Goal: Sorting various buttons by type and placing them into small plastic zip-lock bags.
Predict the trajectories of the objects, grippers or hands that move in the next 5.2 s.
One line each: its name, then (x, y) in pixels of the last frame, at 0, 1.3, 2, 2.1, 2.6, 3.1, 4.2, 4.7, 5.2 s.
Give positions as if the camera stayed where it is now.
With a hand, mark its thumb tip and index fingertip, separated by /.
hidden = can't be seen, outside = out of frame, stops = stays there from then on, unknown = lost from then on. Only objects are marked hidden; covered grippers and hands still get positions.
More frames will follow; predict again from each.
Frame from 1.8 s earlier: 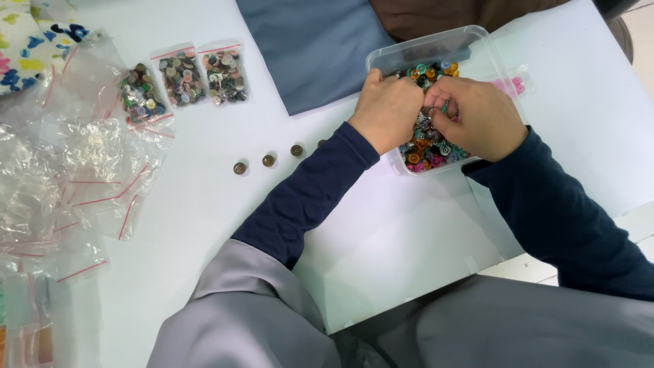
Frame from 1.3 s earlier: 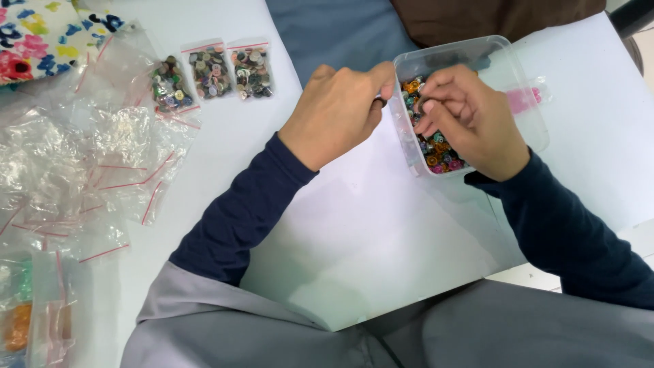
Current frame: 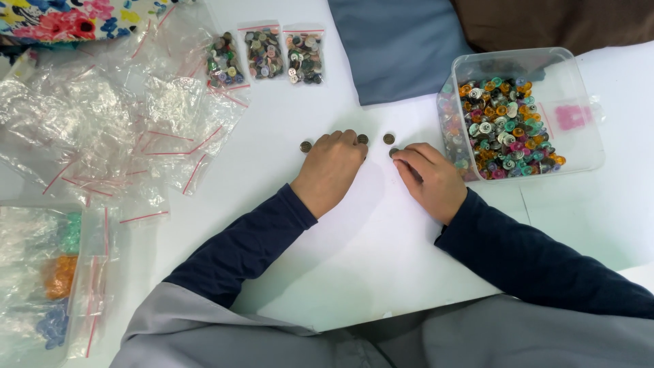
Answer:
round bronze button: hidden hidden hidden hidden hidden hidden (485, 99) (382, 139) (304, 169)
round bronze button: hidden hidden hidden hidden hidden hidden (485, 129) (445, 116) (350, 162)
left hand: (352, 158)/(356, 159) (353, 152)/(353, 163) (481, 122)/(487, 114) (471, 124)/(477, 120) (474, 110)/(476, 130) (461, 116)/(466, 131) (480, 96)/(486, 103) (337, 132)/(345, 128) (300, 169)/(296, 167)
right hand: (394, 161)/(393, 155) (391, 163)/(390, 152) (522, 106)/(530, 81) (505, 119)/(505, 100) (480, 143)/(486, 141) (493, 124)/(490, 115) (494, 124)/(485, 123) (442, 124)/(452, 112) (349, 167)/(343, 158)

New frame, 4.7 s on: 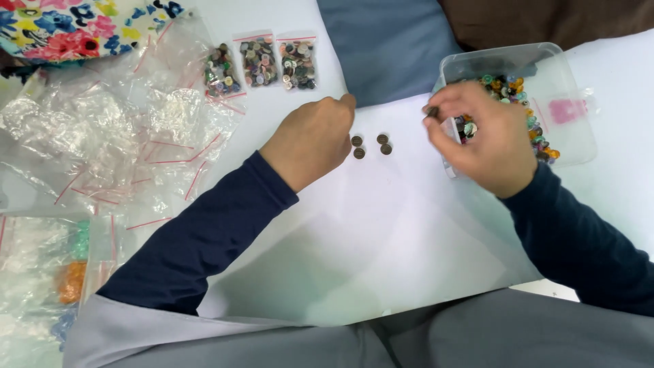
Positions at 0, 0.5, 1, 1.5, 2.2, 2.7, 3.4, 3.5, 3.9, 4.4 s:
round bronze button: (373, 136) (298, 169) hidden hidden hidden hidden (296, 153) stops
round bronze button: (432, 111) (340, 160) (331, 156) (327, 155) stops
left hand: (328, 132)/(336, 127) (295, 169)/(291, 167) (298, 167)/(299, 173) (291, 164)/(293, 175) (289, 163)/(292, 175) (338, 126)/(358, 115) (454, 111)/(455, 130) (452, 112)/(452, 131) (452, 111)/(452, 131) (459, 105)/(480, 100)
right hand: (428, 119)/(437, 106) (341, 165)/(335, 157) (335, 161)/(333, 157) (333, 159)/(330, 158) (333, 160)/(330, 157) (391, 120)/(387, 105) (481, 135)/(474, 112) (486, 141)/(487, 121) (490, 145)/(488, 133) (492, 120)/(481, 113)

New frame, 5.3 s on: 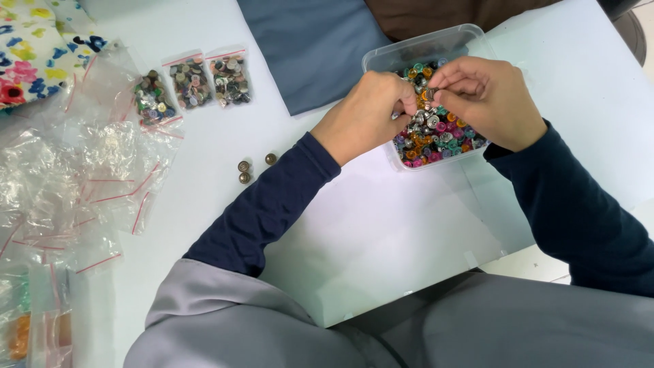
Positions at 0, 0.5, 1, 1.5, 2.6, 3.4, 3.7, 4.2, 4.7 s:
small clear zip-lock bag: hidden hidden hidden (179, 163) (152, 184) (159, 176) (201, 199) (213, 200) (214, 210)
round bronze button: hidden (252, 140) (173, 212) (184, 199) (164, 216) stops
round bronze button: (431, 94) (365, 105) (227, 163) (227, 171) hidden (176, 198) stops
left hand: (401, 117)/(413, 117) (287, 121)/(294, 119) (214, 195)/(216, 180) (224, 182)/(221, 174) (138, 218)/(135, 209) (155, 187)/(135, 152) (152, 178)/(178, 182) (199, 178)/(208, 168) (205, 189)/(213, 179)
right hand: (435, 96)/(431, 87) (366, 113)/(363, 100) (235, 157)/(223, 152) (228, 166)/(226, 156) (174, 171)/(166, 156) (151, 194)/(158, 191) (184, 194)/(187, 185) (209, 168)/(203, 162) (205, 181)/(198, 177)

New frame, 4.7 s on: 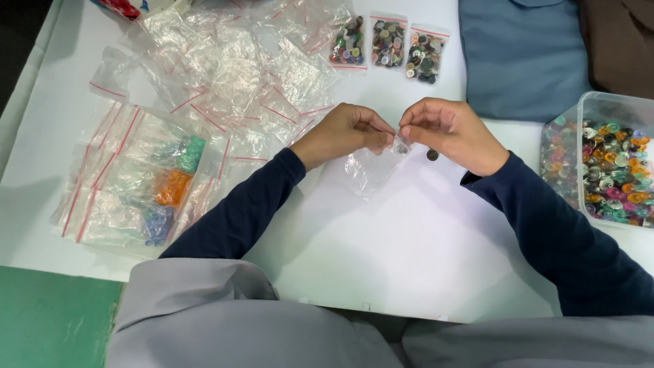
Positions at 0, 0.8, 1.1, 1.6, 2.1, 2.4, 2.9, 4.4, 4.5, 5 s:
small clear zip-lock bag: (372, 164) (369, 154) (369, 144) (369, 145) (360, 136) (349, 121) (347, 121) (365, 128) (369, 130) (376, 140)
round bronze button: (418, 139) (418, 139) (418, 139) (418, 139) (418, 139) (418, 139) (418, 139) (415, 127) (423, 107) hidden
round bronze button: (432, 154) (432, 154) (432, 154) (432, 154) (432, 154) hidden hidden (417, 126) (426, 107) hidden
round bronze button: (403, 148) (403, 148) (403, 148) (403, 148) (403, 148) (403, 148) (383, 142) (406, 130) (414, 110) hidden
round bronze button: (391, 139) (391, 139) (391, 139) (391, 139) (391, 139) (391, 139) (389, 136) (410, 128) (418, 108) hidden
left hand: (391, 143)/(394, 137) (394, 143)/(384, 135) (396, 105)/(395, 127) (384, 101)/(405, 138) (379, 99)/(388, 131) (358, 81)/(377, 115) (355, 79)/(376, 113) (376, 93)/(401, 111) (380, 98)/(403, 115) (385, 104)/(415, 130)
right hand: (404, 136)/(399, 130) (398, 148)/(393, 140) (403, 145)/(394, 136) (405, 140)/(392, 126) (402, 141)/(385, 118) (393, 140)/(387, 109) (386, 141)/(383, 139) (412, 135)/(407, 126) (419, 113)/(416, 102) (417, 112)/(414, 107)

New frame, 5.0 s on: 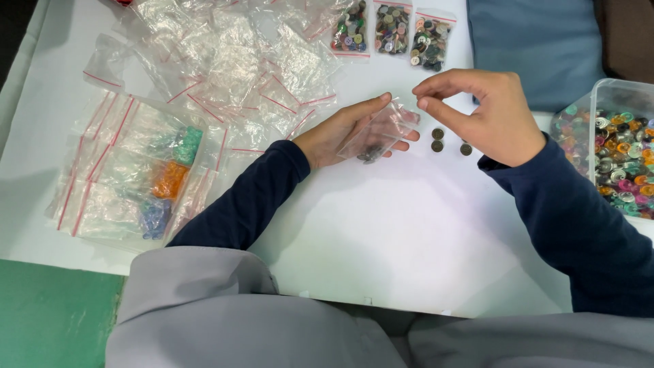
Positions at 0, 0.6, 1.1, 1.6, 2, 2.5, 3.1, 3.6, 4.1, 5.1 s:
small clear zip-lock bag: (378, 132) (377, 129) (376, 141) (375, 114) (391, 134) (402, 149) (399, 144) (403, 148) (401, 131) (410, 119)
round bronze button: (437, 134) (437, 134) (405, 123) hidden hidden hidden hidden hidden hidden hidden
round bronze button: hidden hidden hidden hidden (463, 139) (413, 145) hidden hidden hidden hidden
round bronze button: (466, 149) (466, 149) (466, 149) (466, 149) (462, 142) (413, 151) hidden hidden hidden hidden
round bronze button: (437, 146) (436, 137) (406, 130) hidden hidden hidden hidden hidden hidden hidden
left hand: (387, 94)/(418, 121) (384, 85)/(413, 119) (394, 102)/(415, 137) (362, 68)/(404, 85) (396, 93)/(426, 124) (419, 115)/(433, 149) (411, 107)/(431, 140) (415, 117)/(435, 148) (407, 96)/(421, 93) (400, 141)/(402, 134)
right hand: (420, 102)/(418, 97) (433, 141)/(427, 135) (409, 132)/(409, 100) (460, 135)/(460, 110) (461, 145)/(457, 141) (439, 132)/(435, 119) (477, 151)/(477, 150) (433, 138)/(429, 124) (413, 155)/(411, 120) (420, 132)/(415, 132)

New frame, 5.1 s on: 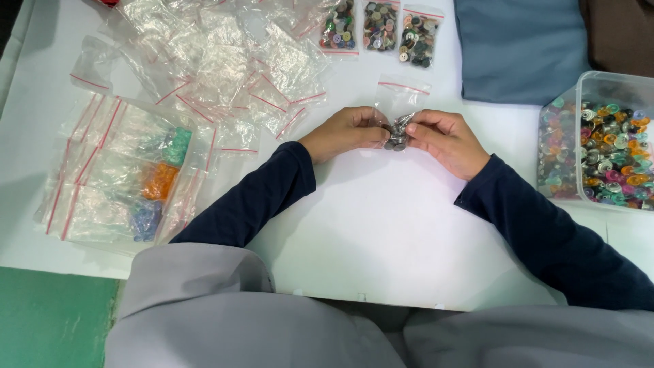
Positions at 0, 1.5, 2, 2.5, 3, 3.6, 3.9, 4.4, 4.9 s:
small clear zip-lock bag: (399, 116) (397, 120) (393, 124) (393, 125) (397, 130) (416, 120) (416, 123) stops
left hand: (390, 137)/(391, 130) (394, 132)/(393, 132) (392, 136)/(389, 128) (390, 119)/(389, 123) (394, 126)/(398, 128) (392, 142)/(394, 133) (392, 144)/(392, 129) (392, 151)/(391, 143) (394, 153)/(385, 141)
right hand: (409, 128)/(404, 128) (402, 139)/(399, 132) (401, 144)/(398, 129) (404, 140)/(401, 132) (397, 144)/(392, 136) (411, 134)/(405, 120) (407, 135)/(404, 126) stops

